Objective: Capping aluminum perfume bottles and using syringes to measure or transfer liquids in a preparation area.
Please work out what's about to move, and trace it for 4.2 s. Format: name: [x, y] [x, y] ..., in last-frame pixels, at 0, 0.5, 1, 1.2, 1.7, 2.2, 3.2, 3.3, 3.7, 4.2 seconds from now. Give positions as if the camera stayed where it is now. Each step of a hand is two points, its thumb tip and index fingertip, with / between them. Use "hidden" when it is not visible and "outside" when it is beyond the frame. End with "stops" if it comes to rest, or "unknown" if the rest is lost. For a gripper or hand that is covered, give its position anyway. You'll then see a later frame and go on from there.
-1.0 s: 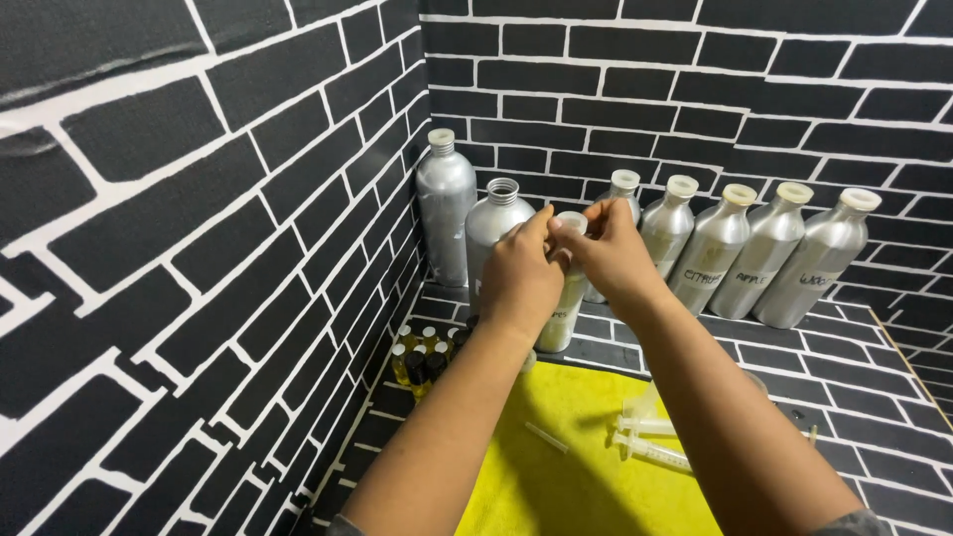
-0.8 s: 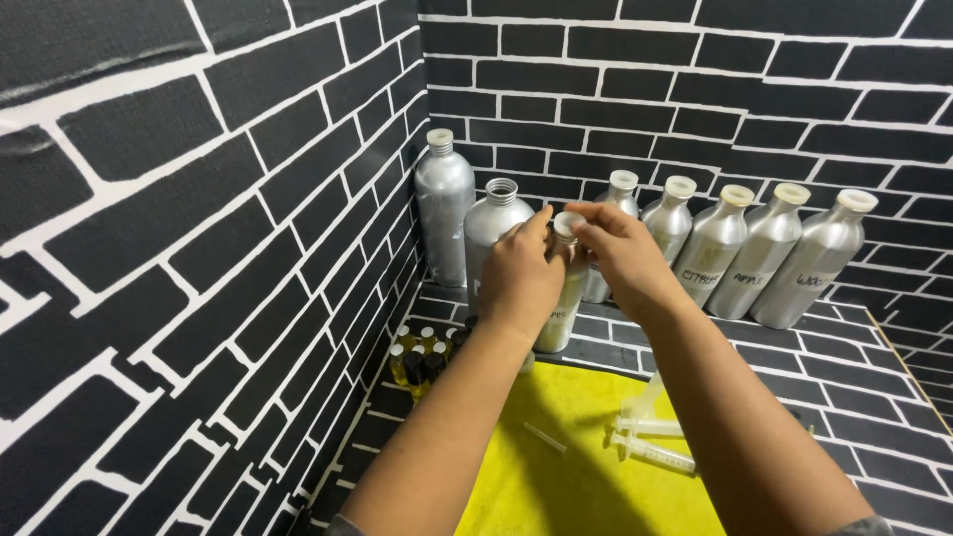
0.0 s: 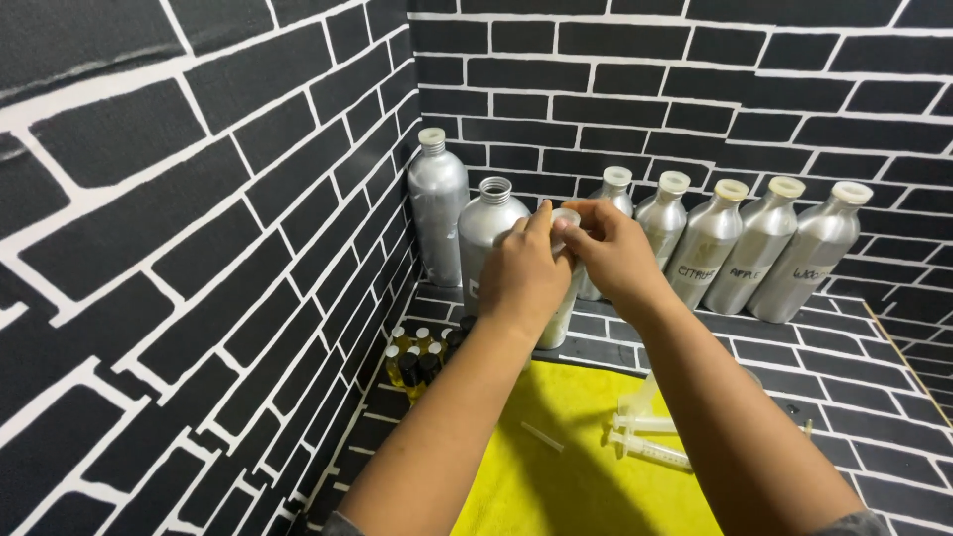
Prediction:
slim aluminum bottle: [560, 298] [570, 275] [574, 242] [559, 245] [478, 261] stops
large aluminum bottle with white label: [481, 246] [481, 246] [481, 246] [481, 246] [481, 246] [482, 260] stops
translucent plastic cap of slim bottle: [564, 217] hidden hidden hidden [554, 172] stops
translucent plastic cap of large bottle: [524, 359] [524, 359] [520, 354] [518, 353] [514, 349] [490, 165] [487, 173] stops
left hand: [567, 242]/[546, 206] [567, 197]/[570, 195] [582, 184]/[569, 172] [577, 183]/[567, 175] [462, 163]/[450, 155] [481, 166]/[475, 155] [491, 175]/[481, 161] [489, 175]/[481, 167] stops
right hand: [557, 225]/[563, 208] [606, 195]/[596, 194] [585, 267]/[575, 273] [542, 342]/[552, 337] [516, 360]/[516, 341] [494, 189]/[504, 156] [500, 173]/[488, 162] [502, 175]/[493, 167] stops

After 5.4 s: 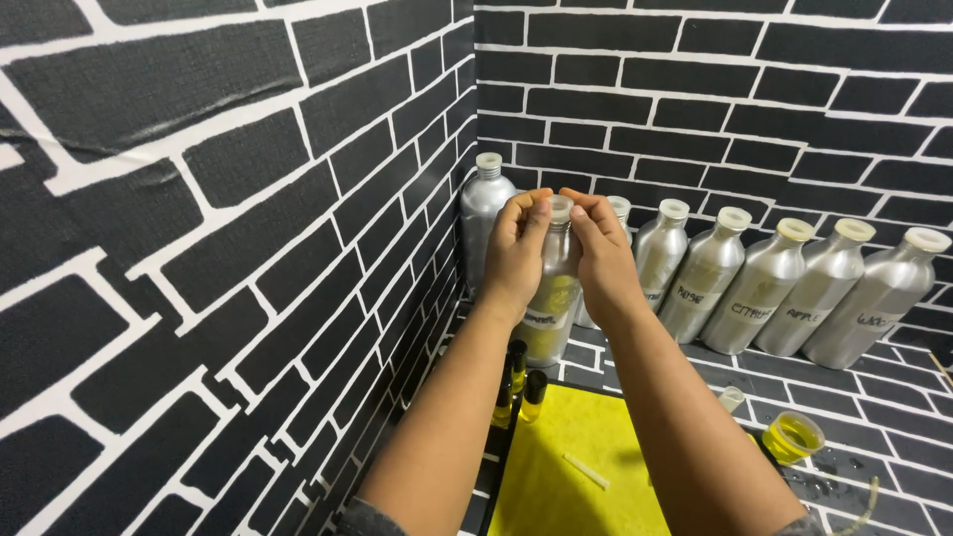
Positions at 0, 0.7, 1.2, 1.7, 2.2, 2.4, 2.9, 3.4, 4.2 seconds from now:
large aluminum bottle with white label: [549, 290] [551, 291] [549, 289] [552, 289] [555, 289] [557, 290] [558, 288] [556, 293] [565, 254]
translucent plastic cap of large bottle: [557, 204] [557, 205] [555, 203] [555, 205] [560, 209] [560, 208] [563, 207] [554, 210] [560, 177]
left hand: [548, 201]/[552, 199] [552, 200]/[552, 188] [558, 200]/[543, 187] [562, 206]/[524, 188] [533, 200]/[531, 201] [561, 208]/[535, 199] [570, 213]/[557, 198] [578, 227]/[549, 213] [578, 189]/[565, 181]
right hand: [575, 212]/[560, 206] [559, 205]/[561, 201] [565, 202]/[562, 192] [588, 200]/[554, 194] [600, 198]/[567, 207] [594, 207]/[566, 207] [602, 205]/[569, 210] [609, 207]/[572, 206] [567, 325]/[563, 309]

